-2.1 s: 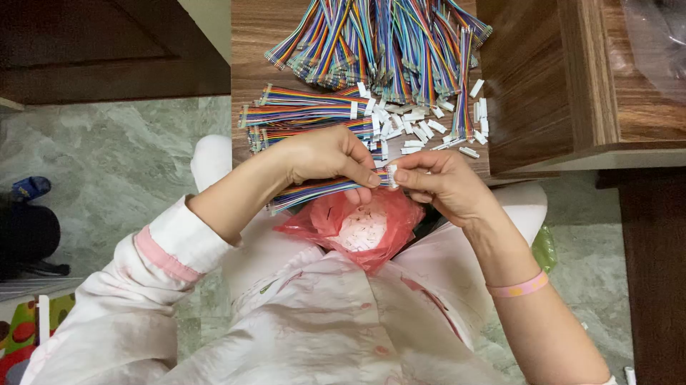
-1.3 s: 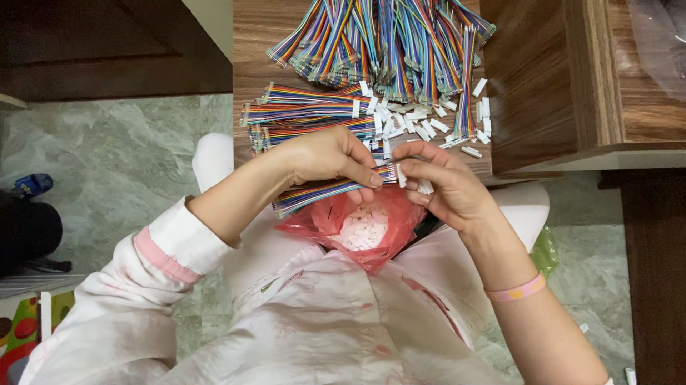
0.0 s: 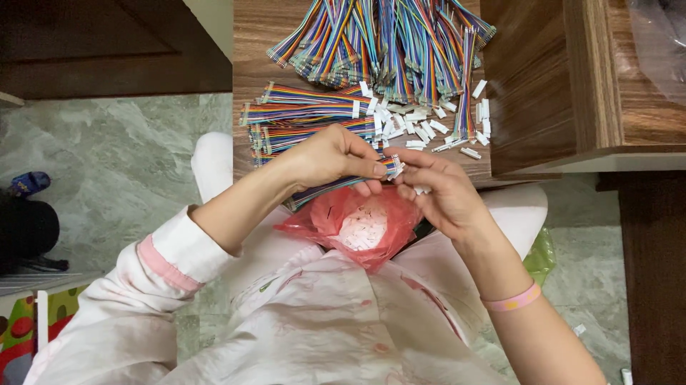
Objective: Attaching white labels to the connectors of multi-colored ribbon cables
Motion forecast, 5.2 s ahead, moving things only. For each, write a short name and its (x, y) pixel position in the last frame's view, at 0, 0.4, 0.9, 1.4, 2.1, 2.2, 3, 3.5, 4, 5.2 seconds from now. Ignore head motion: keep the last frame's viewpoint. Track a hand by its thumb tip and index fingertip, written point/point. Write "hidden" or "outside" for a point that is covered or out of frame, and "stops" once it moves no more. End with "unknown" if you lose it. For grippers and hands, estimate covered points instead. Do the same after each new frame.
rainbow ribbon cable: (341, 183) (344, 183) (344, 172) (342, 173) (341, 175) (340, 175) (335, 180) (335, 184) (335, 182) (324, 114)
white plastic connector: (398, 168) (402, 168) (412, 155) (409, 160) (405, 165) (404, 165) (398, 170) (397, 173) (394, 171) (387, 107)
left hand: (384, 172)/(388, 171) (390, 176)/(394, 173) (390, 168)/(392, 167) (388, 171)/(391, 170) (386, 173)/(390, 172) (385, 174)/(388, 174) (382, 182)/(385, 181) (381, 183)/(383, 183) (385, 182)/(387, 185) (372, 112)/(370, 112)
right hand: (404, 179)/(391, 152) (400, 177)/(392, 162) (416, 155)/(405, 144) (415, 163)/(404, 148) (412, 167)/(401, 152) (412, 168)/(401, 153) (404, 173)/(398, 160) (400, 177)/(395, 166) (394, 174)/(394, 164) (443, 127)/(465, 121)

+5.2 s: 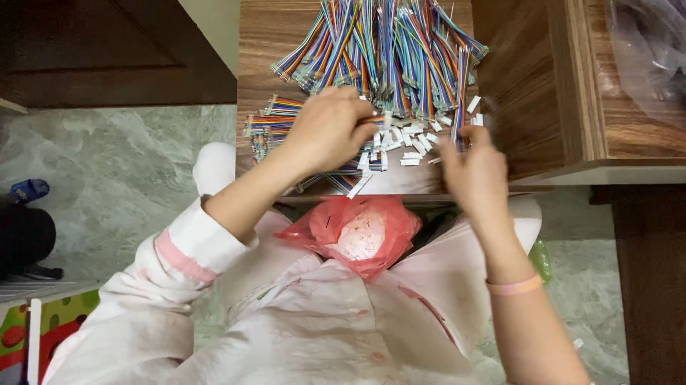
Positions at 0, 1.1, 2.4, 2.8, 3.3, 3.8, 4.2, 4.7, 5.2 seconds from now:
rainbow ribbon cable: hidden (418, 96) (377, 152) (375, 211) (369, 211) (366, 206) (364, 204) (357, 212) (353, 210)
white plastic connector: hidden hidden hidden hidden hidden hidden (435, 212) (408, 189) (410, 181)
left hand: (372, 125)/(371, 125) (412, 141)/(420, 143) (376, 99)/(386, 104) (416, 181)/(418, 180) (406, 187)/(411, 183) (401, 180)/(406, 174) (397, 180)/(402, 173) (398, 198)/(405, 190) (393, 201)/(401, 192)
right hand: (441, 141)/(461, 135) (428, 148)/(424, 156) (392, 216)/(389, 217) (416, 155)/(412, 155) (419, 162)/(403, 163) (424, 161)/(402, 168) (425, 164)/(404, 168) (409, 188)/(403, 160) (406, 188)/(397, 167)

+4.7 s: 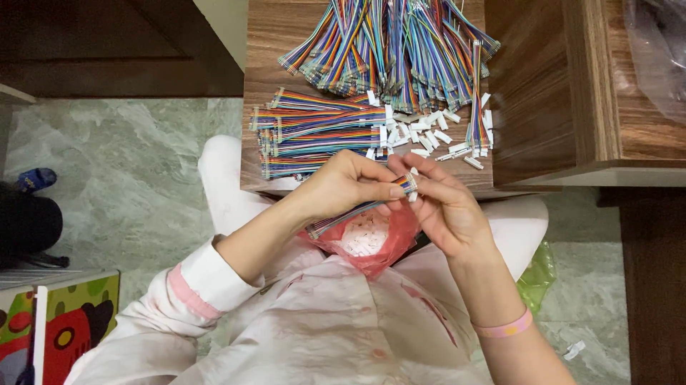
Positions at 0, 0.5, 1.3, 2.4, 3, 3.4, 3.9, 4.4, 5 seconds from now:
rainbow ribbon cable: (361, 207) (356, 205) (340, 199) (339, 198) (337, 199) (336, 199) (337, 201) (338, 206) (346, 200)
white plastic connector: (413, 185) (415, 177) (407, 191) (407, 191) (404, 193) (401, 191) stops
left hand: (403, 194)/(410, 186) (398, 196)/(405, 188) (388, 202)/(394, 197) (390, 203)/(394, 199) (386, 204)/(387, 203) (387, 205)/(389, 203) (386, 202)/(387, 200) (388, 206)/(388, 205) (383, 198)/(379, 210)
right hand: (414, 184)/(408, 155) (411, 184)/(402, 163) (414, 192)/(402, 181) (416, 194)/(405, 181) (412, 197)/(402, 185) (404, 195)/(399, 181) (403, 192)/(400, 180) (400, 192)/(398, 181) (392, 194)/(394, 182)

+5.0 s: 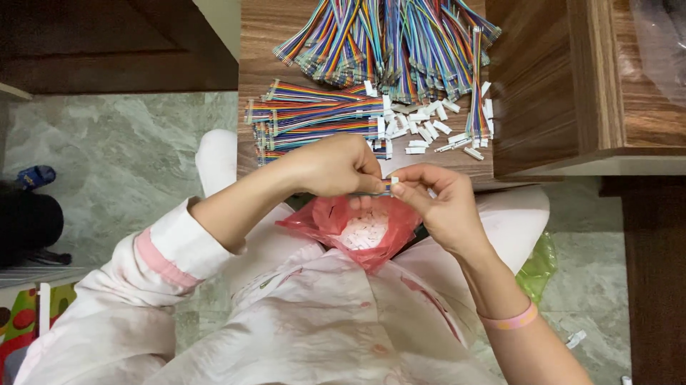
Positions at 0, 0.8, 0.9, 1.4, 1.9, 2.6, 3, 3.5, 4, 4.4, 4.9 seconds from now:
rainbow ribbon cable: (343, 194) (342, 173) (337, 168) (316, 110) hidden hidden hidden hidden hidden hidden hidden
rainbow ribbon cable: hidden hidden hidden hidden (414, 96) (387, 149) (378, 187) (372, 181) (373, 183) (371, 180) (361, 180)
white plastic connector: (394, 186) (399, 171) (396, 166) (382, 109) hidden hidden hidden hidden hidden hidden hidden
left hand: (380, 190)/(376, 203) (385, 174)/(379, 180) (387, 168)/(386, 172) (375, 116)/(379, 100) (423, 147)/(427, 161) (394, 105)/(401, 113) (422, 158)/(422, 158) (417, 153)/(420, 151) (418, 153)/(423, 151) (414, 152)/(417, 150) (402, 162)/(408, 161)
right hand: (390, 186)/(391, 174) (398, 172)/(400, 162) (396, 168)/(398, 157) (399, 90)/(413, 90) (417, 162)/(412, 165) (399, 212)/(399, 213) (429, 130)/(422, 136) (427, 123)/(421, 132) (433, 125)/(420, 134) (427, 127)/(421, 152) (415, 173)/(414, 118)

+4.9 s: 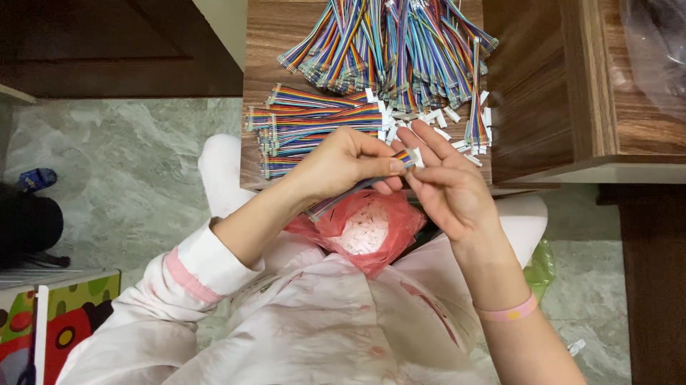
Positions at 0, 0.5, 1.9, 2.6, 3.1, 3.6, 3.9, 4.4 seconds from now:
rainbow ribbon cable: (362, 184) (356, 189) (342, 186) (339, 187) (338, 189) (335, 193) (335, 199) (338, 204)
white plastic connector: (417, 158) (413, 180) (407, 178) (404, 180) (402, 184) (401, 184) (397, 184) (399, 195)
left hand: (403, 167)/(408, 166) (400, 178)/(407, 177) (387, 190)/(389, 191) (387, 192)/(387, 192) (386, 194)/(388, 194) (383, 194)/(385, 197) (386, 197)/(385, 202) (382, 198)/(383, 206)
right hand: (416, 178)/(415, 124) (408, 192)/(397, 180) (417, 181)/(407, 164) (415, 183)/(404, 167) (410, 187)/(404, 170) (408, 184)/(402, 170) (403, 187)/(400, 175) (405, 196)/(398, 184)

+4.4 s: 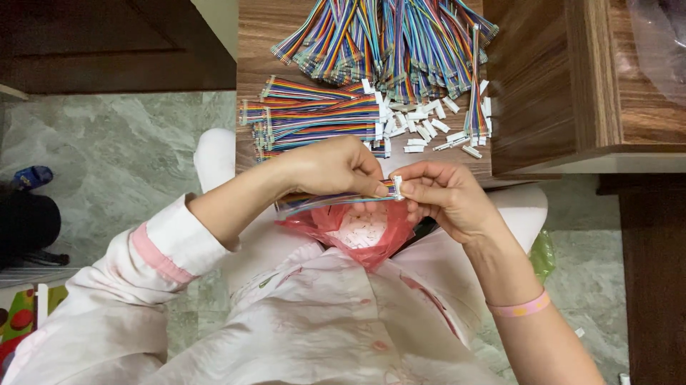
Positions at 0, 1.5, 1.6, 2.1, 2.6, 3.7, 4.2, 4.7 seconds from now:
rainbow ribbon cable: (336, 199) (340, 190) (340, 191) (340, 190) (342, 185) (345, 160) (339, 165) (339, 163)
white plastic connector: (398, 188) (401, 177) (402, 177) (398, 178) (399, 179) (406, 166) stops
left hand: (380, 192)/(382, 201) (385, 173)/(394, 169) (384, 179)/(392, 179) (382, 174)/(385, 180) (382, 176)/(375, 186) (390, 166)/(386, 155) (384, 172)/(375, 168) (381, 168)/(376, 168)
right hand: (404, 190)/(396, 178) (404, 179)/(400, 167) (403, 177)/(400, 165) (401, 177)/(398, 165) (398, 180)/(397, 169) (408, 166)/(404, 157) stops

